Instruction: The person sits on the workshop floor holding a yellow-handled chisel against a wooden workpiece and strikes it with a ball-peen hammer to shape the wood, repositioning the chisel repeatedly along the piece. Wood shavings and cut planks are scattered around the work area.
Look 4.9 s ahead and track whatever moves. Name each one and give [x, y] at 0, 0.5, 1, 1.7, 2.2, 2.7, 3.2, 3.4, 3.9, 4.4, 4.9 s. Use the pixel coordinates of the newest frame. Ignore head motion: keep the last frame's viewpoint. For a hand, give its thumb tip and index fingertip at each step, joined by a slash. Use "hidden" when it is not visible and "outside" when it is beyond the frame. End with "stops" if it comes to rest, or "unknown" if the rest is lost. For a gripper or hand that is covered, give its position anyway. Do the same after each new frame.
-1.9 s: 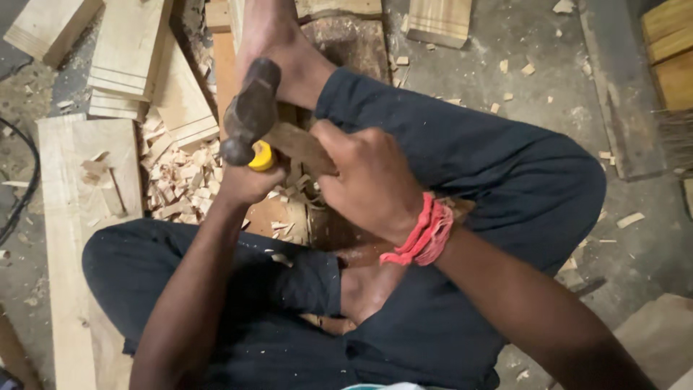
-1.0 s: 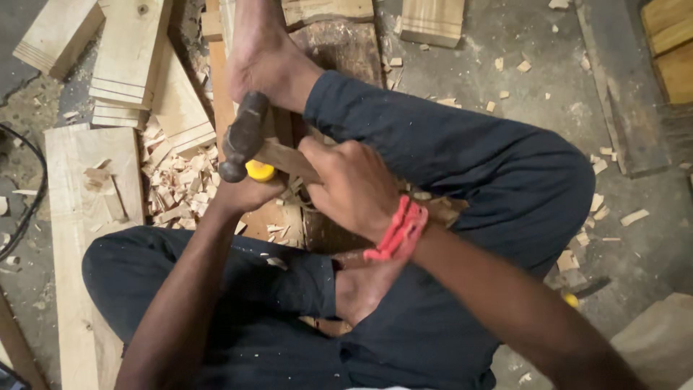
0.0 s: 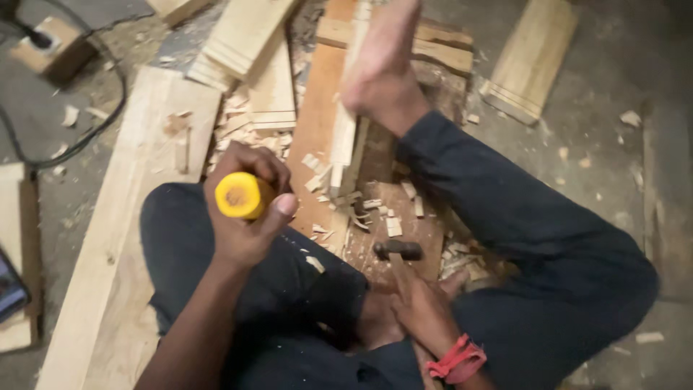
ball-peen hammer with wooden handle: [402, 275] [394, 274] [404, 312] stops
yellow-handled chisel: [243, 196] [201, 196] [269, 185] [383, 142] hidden hidden hidden hidden hidden hidden hidden
left hand: [288, 197]/[258, 182] [220, 220]/[224, 184] [309, 191]/[292, 172] [411, 170]/[409, 147] [307, 118]/[338, 87] [359, 133]/[375, 106] [340, 136]/[357, 109] [349, 141]/[364, 112] [352, 145]/[365, 115] [353, 150]/[365, 119] [382, 165]/[389, 132]
right hand: [364, 66]/[374, 18] [323, 37]/outside [392, 244]/[406, 215] [436, 141]/[444, 99] [316, 145]/[317, 90] [285, 160]/[295, 82] [303, 148]/[309, 85] [306, 136]/[307, 71] [293, 146]/[302, 82] [299, 161]/[310, 114] [305, 148]/[306, 91]

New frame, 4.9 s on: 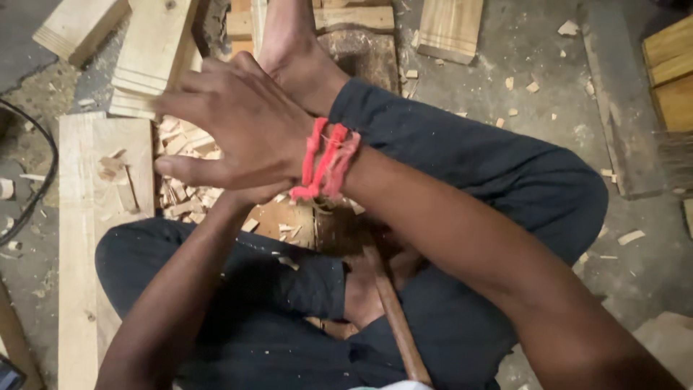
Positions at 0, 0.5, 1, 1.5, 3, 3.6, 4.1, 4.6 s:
ball-peen hammer with wooden handle: [387, 292] [387, 292] [387, 292] [387, 292] [335, 231] [338, 156] [278, 74] [336, 95]
yellow-handled chisel: hidden hidden [53, 148] [27, 159] [163, 122] [185, 107] [185, 114] [171, 103]
left hand: [292, 155]/[294, 119] [273, 169]/[272, 122] [101, 139]/[76, 134] [42, 134]/[29, 150] [189, 117]/[182, 124] [208, 108]/[201, 113] [190, 110]/[187, 110] [188, 106]/[180, 110]
right hand: [170, 168]/[166, 107] [181, 171]/[195, 131] [279, 150]/[281, 137] [280, 179]/[279, 166] [245, 78]/[249, 44] [273, 161]/[272, 142] [237, 95]/[242, 77] [248, 118]/[267, 110]

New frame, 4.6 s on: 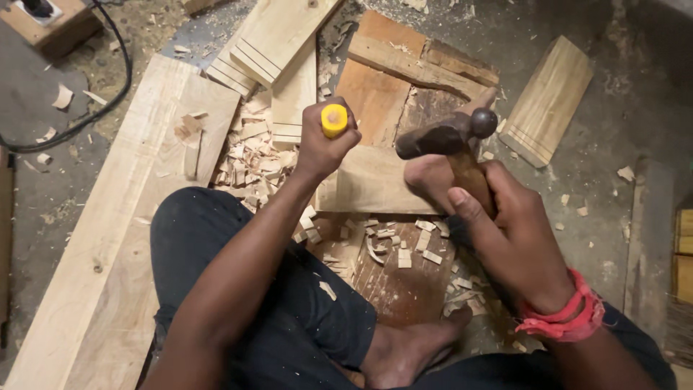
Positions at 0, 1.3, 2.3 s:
yellow-handled chisel: [335, 121] [319, 114] [341, 150]
left hand: [348, 131]/[340, 131] [347, 127]/[341, 128] [361, 157]/[352, 157]
right hand: [456, 194]/[467, 190] [442, 180]/[438, 166] [455, 223]/[462, 209]

